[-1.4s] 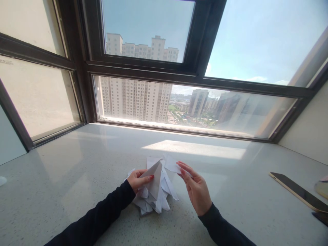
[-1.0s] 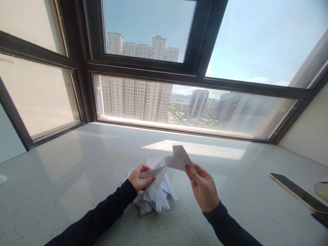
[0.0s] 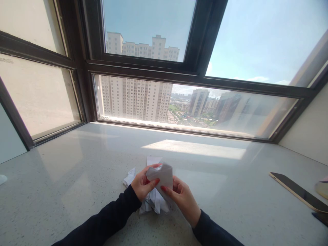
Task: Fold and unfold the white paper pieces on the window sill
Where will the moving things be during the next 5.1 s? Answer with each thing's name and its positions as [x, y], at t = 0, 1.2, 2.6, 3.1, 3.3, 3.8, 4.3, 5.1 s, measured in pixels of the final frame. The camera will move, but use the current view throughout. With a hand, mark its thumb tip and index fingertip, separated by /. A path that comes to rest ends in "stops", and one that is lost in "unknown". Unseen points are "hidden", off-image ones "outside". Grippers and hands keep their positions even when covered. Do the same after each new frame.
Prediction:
white folded paper triangles: [163, 176] [172, 169] [172, 172] [179, 166] [178, 166] [178, 171] [180, 172] [177, 170]
left hand: [161, 182]/[160, 168] [152, 180]/[155, 173] [162, 179]/[165, 182] [146, 176]/[149, 168] [146, 173]/[145, 161] [146, 174]/[148, 172] [152, 175]/[157, 173] [166, 189]/[166, 174]
right hand: [163, 188]/[159, 182] [170, 179]/[166, 181] [169, 184]/[164, 187] [175, 176]/[169, 176] [174, 177]/[169, 180] [169, 180]/[167, 189] [171, 182]/[164, 179] [171, 180]/[166, 179]

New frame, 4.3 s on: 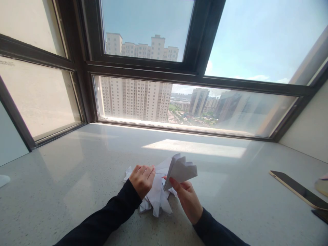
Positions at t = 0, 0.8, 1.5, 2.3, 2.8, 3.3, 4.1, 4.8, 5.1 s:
white folded paper triangles: [179, 171] [176, 168] [174, 170] [171, 176] [170, 176] [170, 175] [167, 171] [191, 162] [190, 162]
left hand: [152, 174]/[157, 172] [166, 188]/[166, 173] [169, 191]/[165, 176] [166, 186]/[172, 177] [168, 188]/[172, 186] [168, 187]/[172, 186] [165, 184]/[168, 182] [165, 196]/[172, 200] [160, 194]/[168, 199]
right hand: [170, 180]/[164, 178] [170, 179]/[166, 178] [167, 183]/[168, 173] [169, 184]/[166, 187] [166, 185]/[166, 192] [169, 184]/[163, 188] [167, 186]/[166, 191] [194, 165]/[195, 171] [195, 165]/[195, 168]

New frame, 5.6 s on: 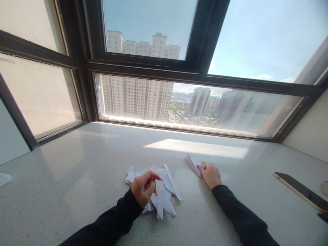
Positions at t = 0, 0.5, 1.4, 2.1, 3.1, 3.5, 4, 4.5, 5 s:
long white folded paper boats: [172, 182] [172, 182] [175, 172] [167, 174] [167, 176] [163, 173] [162, 172] [157, 170] [143, 162]
left hand: [154, 180]/[160, 182] [147, 170]/[151, 169] [157, 189]/[154, 176] [150, 166]/[147, 165] [162, 180]/[167, 176] [161, 179]/[163, 173] [160, 176]/[159, 169] [156, 173]/[154, 168] [145, 163]/[139, 156]
right hand: [199, 165]/[202, 164] [180, 174]/[181, 164] [181, 177]/[178, 165] [176, 187]/[172, 171] [170, 186]/[167, 169] [171, 182]/[169, 173] [173, 181]/[167, 170] [173, 180]/[170, 168] [169, 183]/[169, 174]

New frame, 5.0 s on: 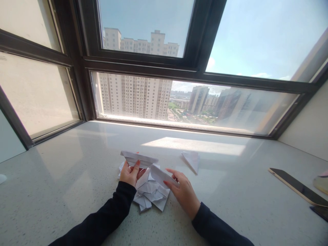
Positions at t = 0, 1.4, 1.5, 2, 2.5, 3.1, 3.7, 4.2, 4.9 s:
long white folded paper boats: [139, 160] [163, 174] [163, 173] [162, 174] [162, 172] [160, 183] [197, 181] [199, 181] [205, 181]
left hand: [142, 161]/[136, 154] [159, 182]/[158, 166] [158, 181]/[158, 167] [159, 184]/[158, 168] [158, 177]/[159, 171] [157, 186]/[154, 184] [151, 176]/[154, 169] [144, 172]/[146, 165] [146, 177]/[144, 161]
right hand: [166, 180]/[166, 171] [170, 177]/[166, 172] [171, 177]/[167, 171] [170, 178]/[166, 171] [167, 178]/[167, 170] [165, 185]/[162, 183] [204, 180]/[206, 183] [207, 179]/[208, 177] [174, 173]/[179, 178]

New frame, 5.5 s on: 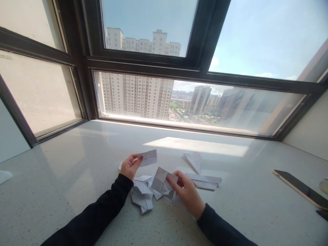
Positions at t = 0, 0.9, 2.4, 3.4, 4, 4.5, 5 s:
white folded paper rectangles: [164, 182] [168, 182] [176, 168] [165, 179] [161, 173] [167, 180] [170, 182]
left hand: [143, 159]/[141, 157] [165, 182]/[162, 171] [155, 175]/[152, 172] [158, 176]/[164, 174] [155, 171]/[159, 170] [159, 179]/[164, 177] [159, 180]/[161, 179]
right hand: [167, 179]/[170, 183] [174, 176]/[173, 173] [182, 170]/[178, 171] [170, 178]/[174, 188] [169, 180]/[169, 166] [169, 181]/[174, 189] [171, 187]/[172, 189]

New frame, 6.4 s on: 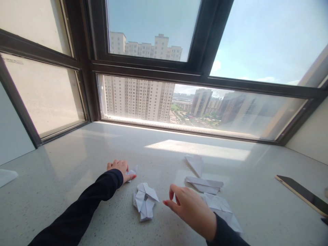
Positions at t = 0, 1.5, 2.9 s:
white winged origami pieces: [131, 174] [169, 179] [171, 176]
left hand: [136, 176]/[126, 172] [156, 171]/[157, 173] [161, 200]/[156, 183]
right hand: [169, 199]/[173, 200] [170, 183]/[172, 189] [171, 181]/[171, 182]

